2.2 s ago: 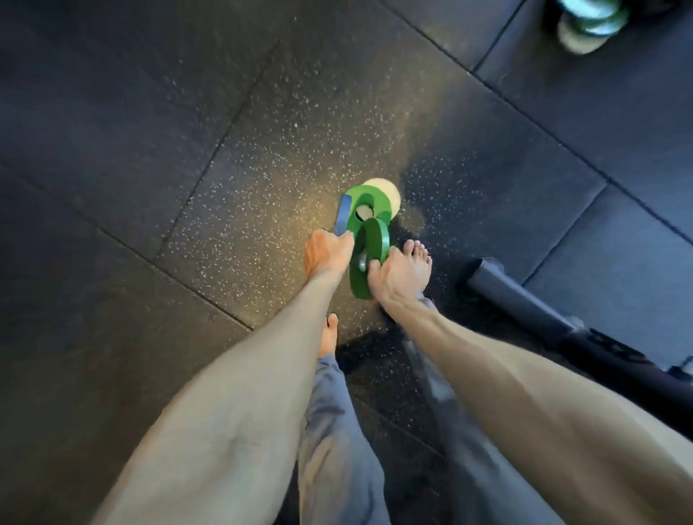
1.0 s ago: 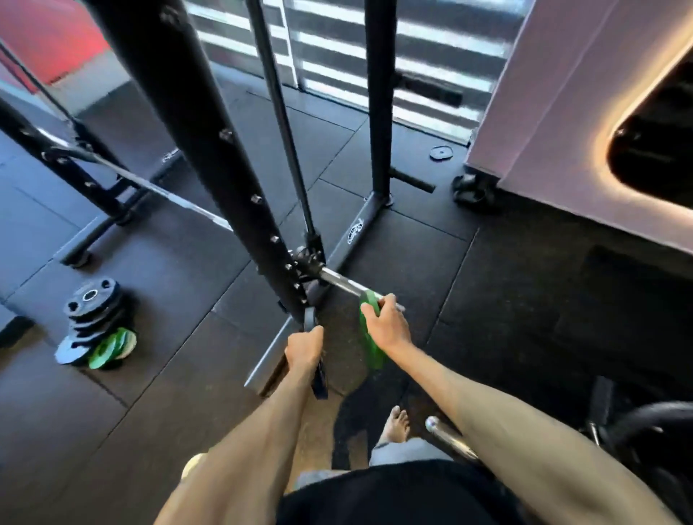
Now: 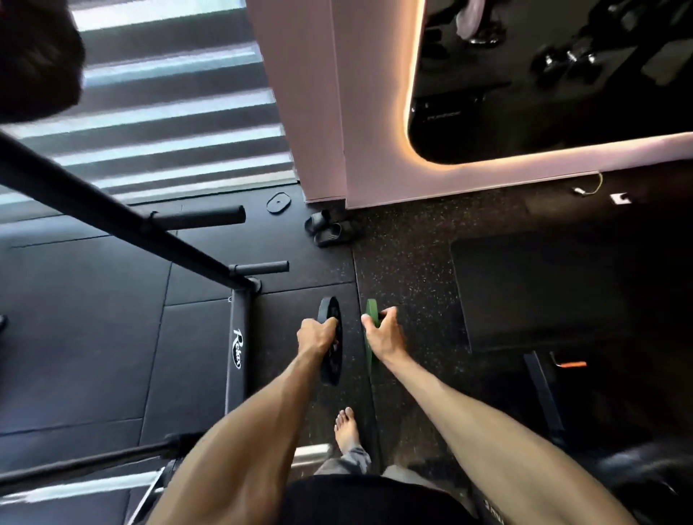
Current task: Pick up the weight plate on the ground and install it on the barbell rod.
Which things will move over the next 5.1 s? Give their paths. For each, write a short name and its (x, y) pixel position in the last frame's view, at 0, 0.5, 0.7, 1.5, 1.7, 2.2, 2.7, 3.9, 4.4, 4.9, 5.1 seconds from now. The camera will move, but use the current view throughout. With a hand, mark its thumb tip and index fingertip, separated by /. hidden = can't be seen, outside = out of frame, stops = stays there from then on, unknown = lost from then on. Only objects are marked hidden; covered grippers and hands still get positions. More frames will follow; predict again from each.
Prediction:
dark blue Rogue weight plate: (330, 340) (324, 270) (312, 252) (254, 239) (253, 239) (249, 239) (249, 242) (165, 235) (159, 243) stops
green Rogue weight plate: (371, 330) (357, 245) (347, 225) (274, 206) (268, 204) (264, 206) (260, 202) (251, 203) (244, 218) (238, 217) (231, 212)
left hand: (333, 320)/(323, 333) (331, 235)/(326, 246) (317, 211)/(312, 225) (234, 175)/(232, 202) (230, 177)/(226, 197) (232, 179)/(225, 190) (230, 191)/(221, 200) (153, 206)/(128, 205) (258, 197)/(248, 218) (235, 216)/(229, 227) (224, 218)/(217, 222)
right hand: (364, 316)/(378, 317) (346, 237)/(346, 215) (335, 216)/(324, 198) (259, 193)/(243, 190) (251, 192)/(235, 189) (243, 191)/(226, 188) (242, 188)/(224, 186) (235, 188)/(234, 187) (226, 204)/(236, 212) (241, 191)/(250, 204) (243, 187)/(235, 189)

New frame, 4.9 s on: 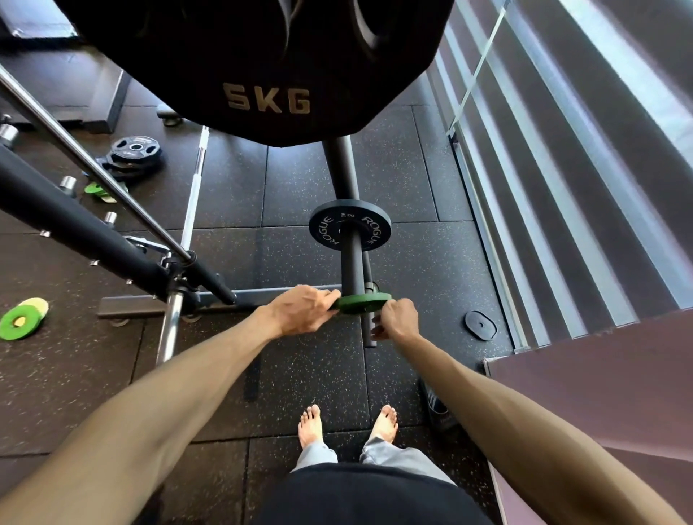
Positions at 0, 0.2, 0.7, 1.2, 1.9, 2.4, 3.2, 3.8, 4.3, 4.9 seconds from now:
green Rogue weight plate: (362, 302) (361, 294) (355, 244) (348, 244) stops
left hand: (335, 306)/(329, 298) (334, 292)/(332, 284) (331, 243)/(328, 237) (317, 296)/(306, 294) (128, 499)/(133, 503) outside outside outside outside (12, 329)/(10, 326)
right hand: (391, 305)/(385, 314) (387, 309)/(389, 298) (374, 248)/(385, 248) (374, 302)/(373, 310) (156, 467)/(171, 456) outside/(19, 477) outside outside outside (35, 318)/(53, 321)

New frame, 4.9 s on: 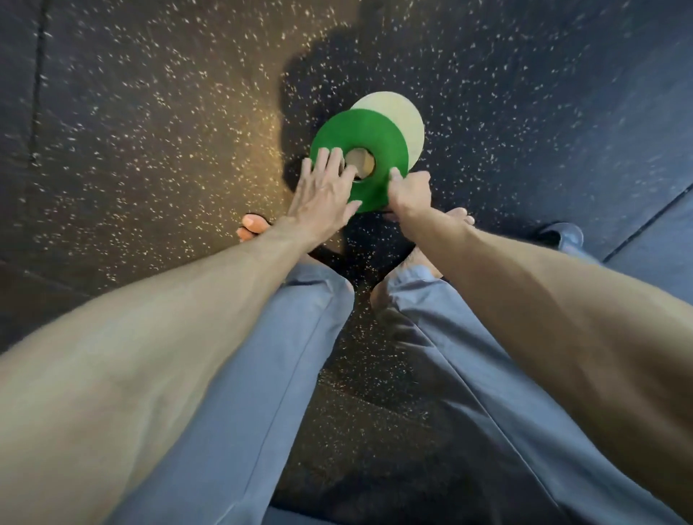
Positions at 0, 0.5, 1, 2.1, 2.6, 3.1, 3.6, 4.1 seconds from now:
green Rogue weight plate: (358, 161) (344, 138) (323, 92) hidden hidden hidden hidden outside
small cream Rogue weight plate: (394, 123) (397, 128) (384, 140) hidden hidden hidden outside outside
left hand: (356, 200)/(344, 175) (321, 187)/(321, 152) (322, 127)/(317, 127) unknown
right hand: (388, 169)/(406, 185) (404, 137)/(390, 153) (385, 188)/(382, 150) unknown

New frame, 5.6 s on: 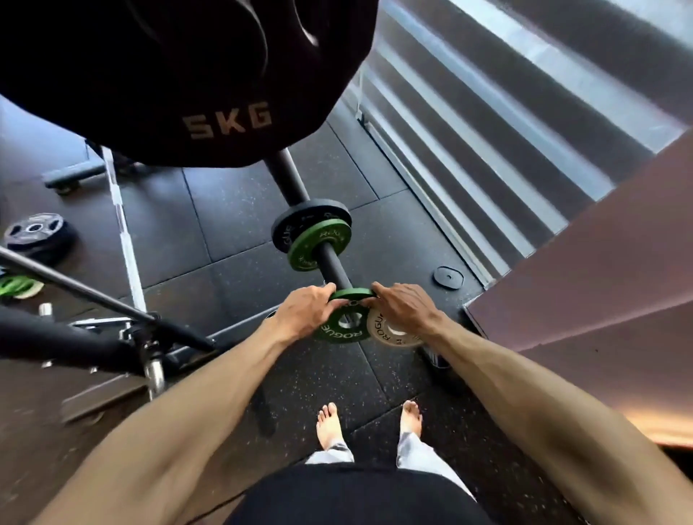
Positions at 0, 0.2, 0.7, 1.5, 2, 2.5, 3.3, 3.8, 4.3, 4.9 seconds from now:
green Rogue weight plate: (346, 316) (345, 311) (338, 302) (326, 249) (317, 248) (317, 248) (317, 248) (317, 248) hidden hidden
small cream Rogue weight plate: (395, 324) (393, 307) (383, 296) (390, 310) (347, 307) (339, 290) (324, 258) (324, 258) hidden hidden
left hand: (344, 298)/(329, 298) (346, 293)/(328, 294) (345, 290)/(324, 291) (326, 241)/(307, 240) (325, 316)/(331, 296) (321, 295)/(318, 293) (255, 345)/(244, 347) outside outside outside
right hand: (366, 297)/(383, 294) (364, 287)/(378, 277) (365, 286)/(372, 272) (375, 294)/(382, 289) (342, 281)/(354, 285) (350, 274)/(357, 275) (270, 313)/(268, 310) outside outside outside

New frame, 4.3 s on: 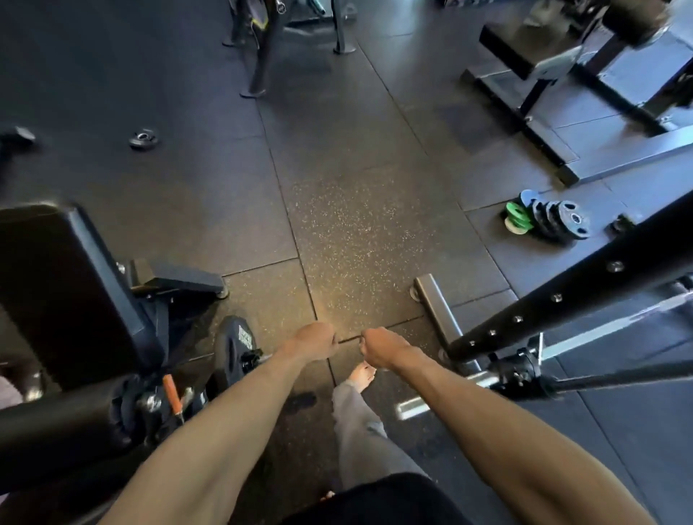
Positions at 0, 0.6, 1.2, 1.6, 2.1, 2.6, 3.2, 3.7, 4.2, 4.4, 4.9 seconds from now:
black Hammer Strength 5 kg plate: (574, 219) (574, 219) (574, 219) (574, 219) (574, 219) (574, 219) (574, 219) (575, 219) (680, 135) outside outside
left hand: (332, 342)/(329, 344) (395, 186)/(389, 190) (483, 99)/(478, 102) (548, 82)/(542, 86) (608, 91)/(601, 96) (620, 133)/(612, 137) (576, 202)/(571, 197) (574, 201)/(573, 197) (674, 112)/(671, 109) outside outside
right hand: (367, 342)/(368, 345) (421, 193)/(421, 200) (492, 111)/(489, 119) (552, 90)/(548, 99) (618, 100)/(611, 108) (630, 148)/(623, 153) (586, 229)/(589, 238) (592, 227)/(589, 233) outside outside outside

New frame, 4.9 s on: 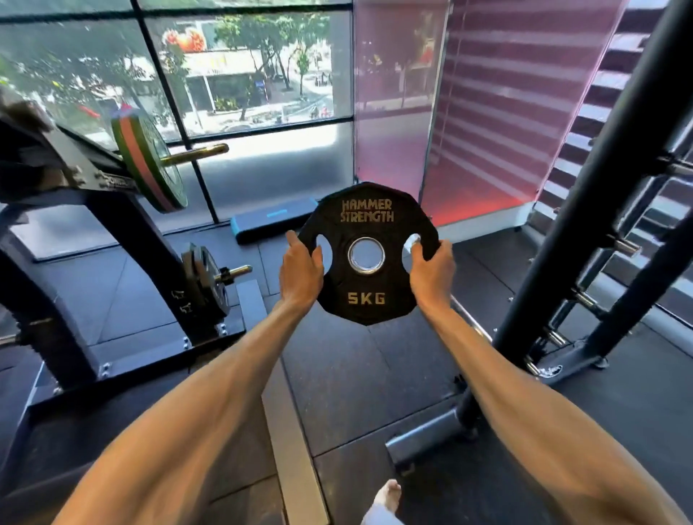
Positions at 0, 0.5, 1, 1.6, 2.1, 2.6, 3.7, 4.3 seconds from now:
black Hammer Strength 5 kg plate: (366, 255) (389, 52) outside (523, 10) (605, 31) (665, 58) outside outside
left hand: (318, 245)/(303, 239) (341, 30)/(334, 27) outside outside (592, 17)/(590, 18) (668, 43)/(669, 45) outside outside
right hand: (418, 237)/(425, 244) (442, 34)/(448, 39) outside outside (630, 11)/(634, 15) (677, 39)/(675, 43) outside outside

